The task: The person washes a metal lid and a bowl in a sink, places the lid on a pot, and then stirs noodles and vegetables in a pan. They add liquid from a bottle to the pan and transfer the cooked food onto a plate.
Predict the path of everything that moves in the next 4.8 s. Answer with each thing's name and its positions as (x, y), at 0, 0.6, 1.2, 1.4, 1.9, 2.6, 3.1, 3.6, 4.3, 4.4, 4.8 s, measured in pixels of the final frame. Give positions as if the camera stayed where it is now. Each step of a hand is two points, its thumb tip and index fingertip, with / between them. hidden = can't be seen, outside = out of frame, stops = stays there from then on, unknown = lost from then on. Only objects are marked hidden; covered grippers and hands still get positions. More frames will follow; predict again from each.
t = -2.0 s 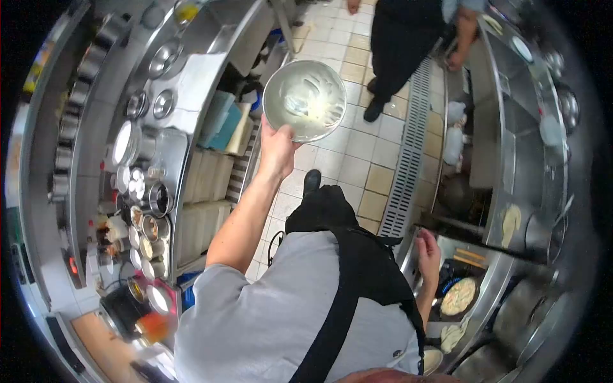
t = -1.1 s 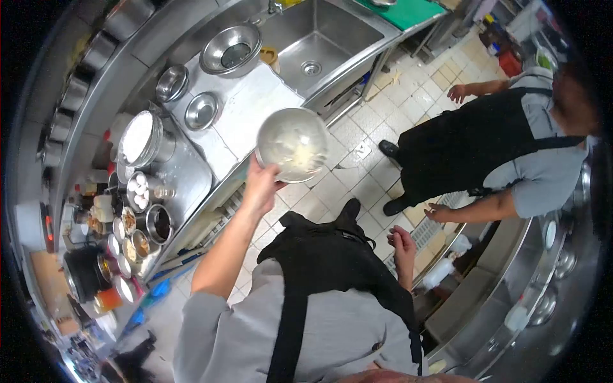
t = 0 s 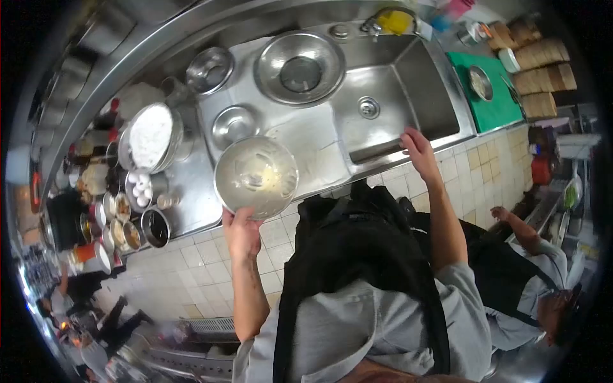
steel mixing bowl: (257, 178) (351, 156) (385, 68) (383, 54) (406, 58) (402, 53) (411, 73) (410, 60) (410, 78) (406, 79) (394, 75)
left hand: (251, 207)/(238, 188) (359, 181)/(339, 172) (377, 73)/(362, 65) (376, 58)/(362, 52) (405, 49)/(396, 43) (406, 40)/(402, 34) (422, 60)/(418, 59) (404, 65)/(393, 66) (401, 70)/(395, 64) (392, 70)/(388, 61) (391, 64)/(393, 66)
right hand: (404, 137)/(402, 130) (377, 37)/(375, 40) (397, 58)/(397, 64) (399, 55)/(398, 55) (412, 59)/(408, 53) (398, 71)/(394, 67) (413, 86)/(409, 88) (421, 74)/(416, 74) (423, 93)/(418, 98) (418, 89)/(413, 90) (392, 63)/(383, 50)

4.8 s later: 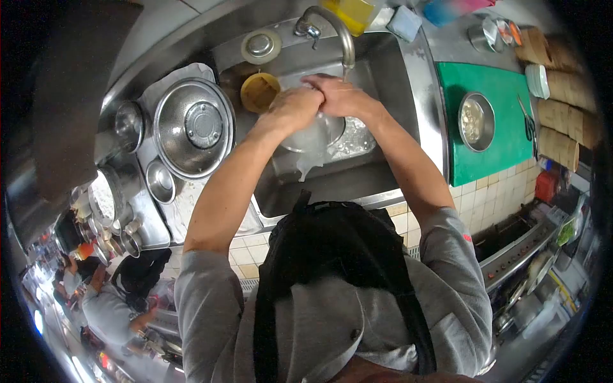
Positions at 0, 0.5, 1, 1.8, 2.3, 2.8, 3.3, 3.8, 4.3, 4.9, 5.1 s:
steel mixing bowl: (312, 124) (355, 132) (370, 144) (356, 132) (266, 153) (200, 174) (178, 168) (132, 123) stops
small steel bowl: (129, 126) (129, 126) (129, 126) (129, 126) (131, 125) (118, 135) (168, 172) (130, 123) stops
curved metal faucet: (335, 23) (333, 26) (301, 20) (330, 10) (330, 10) (330, 10) (330, 10) (330, 10) (330, 10) hidden hidden
left hand: (306, 110)/(316, 106) (335, 47)/(325, 46) (313, 35)/(300, 39) (172, 165)/(168, 158) (141, 144)/(140, 139) (102, 157)/(101, 151) (126, 226)/(109, 217) (105, 161)/(115, 153) (163, 221)/(172, 216) (194, 283)/(198, 277) (242, 316)/(249, 310)
right hand: (313, 104)/(305, 81) (373, 143)/(375, 131) (391, 157)/(400, 128) (364, 150)/(365, 137) (244, 203)/(247, 179) (182, 213)/(185, 195) (164, 200)/(163, 192) (138, 193)/(136, 167) (229, 207)/(233, 192) (199, 142)/(202, 136) (223, 190)/(224, 182)

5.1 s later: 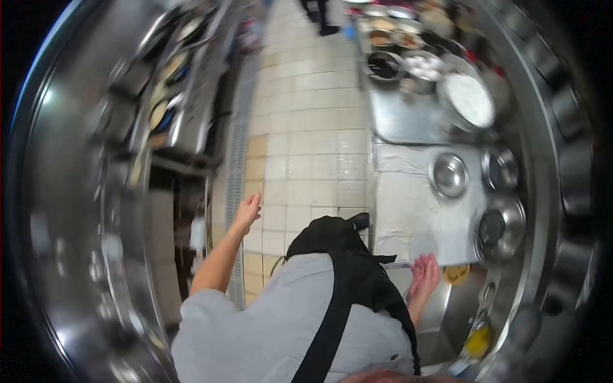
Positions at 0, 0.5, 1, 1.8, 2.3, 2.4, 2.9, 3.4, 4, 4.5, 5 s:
left hand: (258, 193)/(258, 195) (242, 247)/(242, 242) (204, 195)/(207, 196) (192, 140)/(194, 142) (189, 118)/(192, 121) (190, 113)/(193, 117) (201, 105)/(205, 107) (202, 106)/(203, 107) (200, 118)/(202, 119) (145, 88)/(142, 89) (159, 93)/(159, 93)
right hand: (432, 261)/(431, 254) (409, 243)/(410, 235) (291, 170)/(297, 166) (293, 82)/(295, 83) (266, 82)/(271, 83) (263, 76)/(268, 77) (255, 73)/(263, 74) (250, 72)/(256, 71) (258, 69)/(264, 69) (254, 65)/(258, 66) (232, 73)/(236, 73)

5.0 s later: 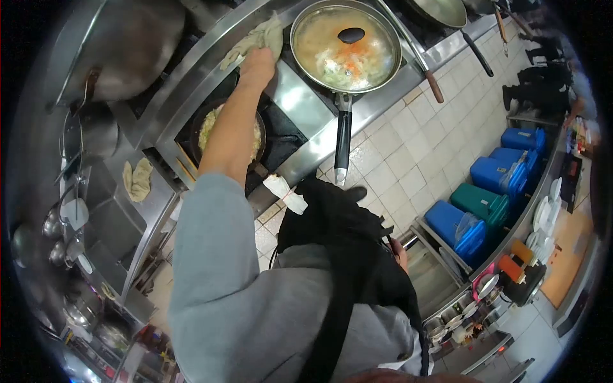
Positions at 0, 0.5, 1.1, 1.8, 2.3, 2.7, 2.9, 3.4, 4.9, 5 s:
beige cloth: (257, 42) (273, 71) (187, 205) (137, 178) (139, 183) stops
glass lid with black knob: (346, 45) (346, 45) (346, 45) (346, 45) (346, 45) (346, 45) (346, 45) (344, 44) hidden outside
left hand: (267, 62)/(266, 55) (293, 95)/(286, 68) (170, 229)/(158, 215) (147, 189)/(139, 183) (163, 162)/(158, 152) (341, 68)/(338, 54) (346, 50)/(343, 35) (356, 43)/(357, 38) unknown
right hand: (387, 246)/(389, 239) (400, 228)/(401, 219) (409, 221)/(408, 215) (356, 227)/(359, 218) (385, 223)/(386, 216) (427, 203)/(425, 198) (428, 198)/(426, 195) (437, 170)/(435, 169) unknown

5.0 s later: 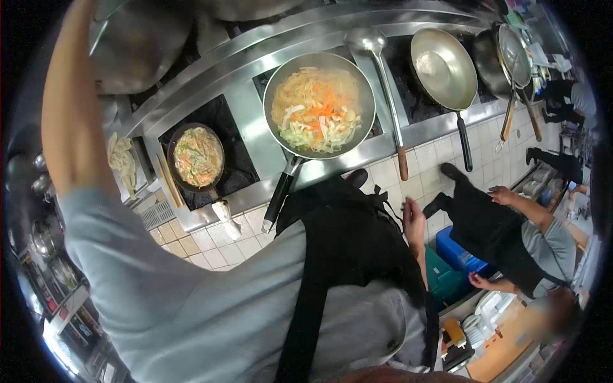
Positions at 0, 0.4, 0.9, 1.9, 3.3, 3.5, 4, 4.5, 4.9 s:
glass lid with black knob: (107, 19) hidden hidden hidden outside outside outside outside hidden
long metal ladle with wooden handle: (388, 98) (388, 92) (397, 104) (371, 134) (162, 51) (86, 83) (90, 55) (72, 55) (140, 11)
right hand: (406, 205)/(406, 199) (393, 148)/(405, 131) (400, 157)/(402, 143) (404, 188)/(404, 166) (132, 243)/(119, 189) (52, 187)/(61, 185) (56, 119)/(61, 121) (29, 130)/(36, 130) unknown

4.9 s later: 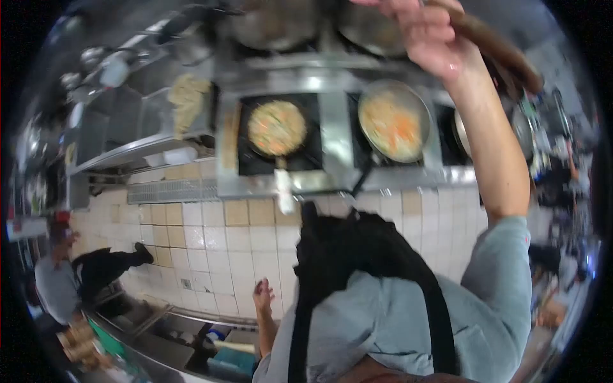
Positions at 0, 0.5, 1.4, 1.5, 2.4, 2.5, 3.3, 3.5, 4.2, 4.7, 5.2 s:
long metal ladle with wooden handle: (426, 11) (470, 147) (426, 162) (434, 165) (455, 175) (453, 183) (433, 167) (438, 181) (429, 167) (431, 153) (454, 172)
left hand: (265, 279)/(263, 281) (309, 286)/(303, 286) (341, 221)/(332, 208) (346, 214)/(333, 200) (364, 194)/(354, 182) (364, 193)/(354, 181) (365, 194)/(359, 179) (364, 195)/(358, 180) (365, 195)/(355, 179) (362, 197)/(355, 182) (349, 205)/(344, 190)
right hand: outside (479, 158)/(469, 161) (438, 196)/(440, 178) (446, 203)/(449, 184) (475, 214)/(477, 194) (475, 223)/(476, 203) (448, 202)/(450, 181) (455, 218)/(457, 196) (444, 208)/(448, 186) (445, 194)/(448, 172) (472, 221)/(473, 199)

